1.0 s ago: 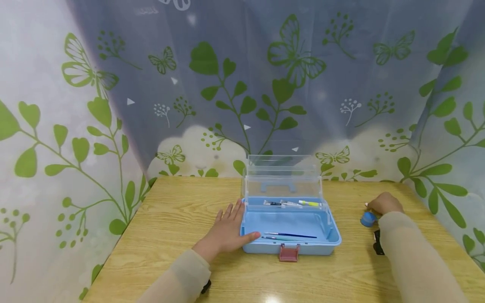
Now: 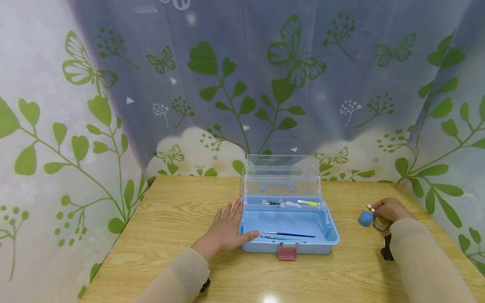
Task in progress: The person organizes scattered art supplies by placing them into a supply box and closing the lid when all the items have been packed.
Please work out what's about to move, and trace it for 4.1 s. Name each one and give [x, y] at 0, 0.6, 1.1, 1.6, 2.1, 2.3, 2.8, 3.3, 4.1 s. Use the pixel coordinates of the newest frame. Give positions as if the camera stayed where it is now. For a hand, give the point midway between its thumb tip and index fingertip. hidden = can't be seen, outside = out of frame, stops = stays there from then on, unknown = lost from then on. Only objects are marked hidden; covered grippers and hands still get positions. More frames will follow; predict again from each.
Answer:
orange paint tube with white cap: [372, 210] [376, 202] [375, 190] [367, 176] [346, 168] [337, 167] [314, 167] [284, 172] [257, 190]
right hand: [368, 210] [368, 202] [365, 188] [357, 176] [339, 168] [330, 168] [308, 169] [279, 174] [255, 191]

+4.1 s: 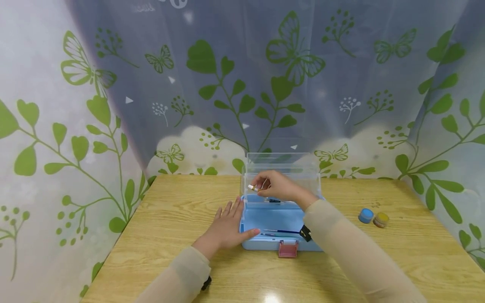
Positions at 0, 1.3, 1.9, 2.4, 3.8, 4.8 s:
orange paint tube with white cap: [257, 189] [257, 201] stops
right hand: [255, 189] [256, 197] [260, 192] [271, 191] [347, 204] [376, 206]

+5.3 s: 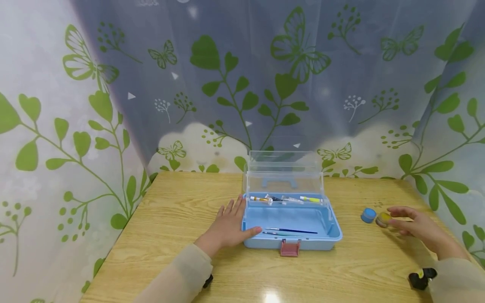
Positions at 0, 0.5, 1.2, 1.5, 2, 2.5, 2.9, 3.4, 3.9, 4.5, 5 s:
yellow paint pot: [383, 220] [384, 219] [386, 219] [388, 210] [378, 192] [358, 173] [338, 164] [316, 162] [305, 163] [298, 165] [296, 168]
right hand: [379, 213] [377, 214] [377, 214] [378, 205] [368, 186] [348, 171] [330, 163] [310, 161] [299, 163] [292, 165] [291, 166]

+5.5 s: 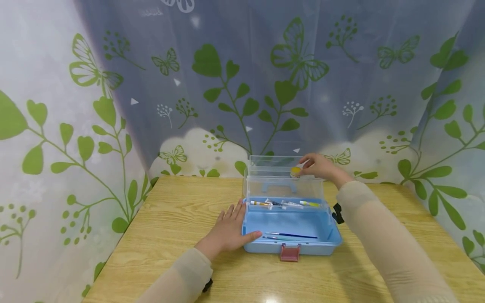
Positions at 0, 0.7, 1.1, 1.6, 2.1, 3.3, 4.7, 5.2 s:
blue paint pot: [368, 220] [368, 220] [368, 220] [368, 220] [368, 220] [368, 220] [360, 206] [360, 194]
right hand: [296, 167] [318, 171] [330, 179] [345, 192] [358, 201] [362, 215] [351, 204] [349, 191]

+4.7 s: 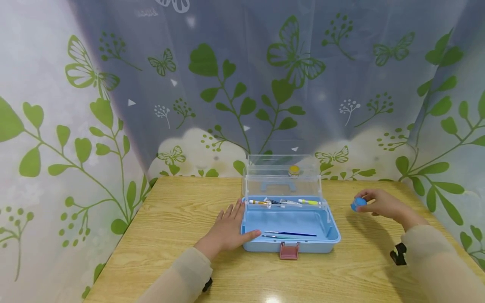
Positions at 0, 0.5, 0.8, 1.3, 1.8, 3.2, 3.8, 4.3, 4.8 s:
blue paint pot: [358, 204] [357, 192] [353, 183] [339, 171] [318, 162] [272, 163] [266, 169] stops
right hand: [349, 202] [348, 188] [343, 181] [330, 170] [312, 162] [268, 164] [262, 169] stops

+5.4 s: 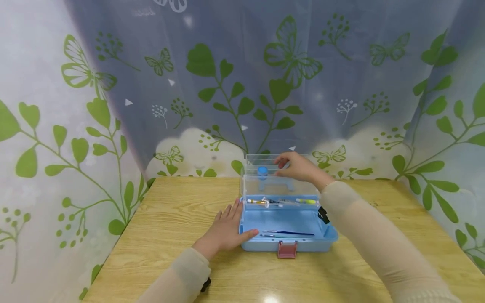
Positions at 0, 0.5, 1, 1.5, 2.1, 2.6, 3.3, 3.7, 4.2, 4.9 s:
right hand: [273, 168] [290, 170] [303, 173] [314, 178] [320, 181] [320, 183] [320, 182] [319, 182] [316, 182] [313, 188]

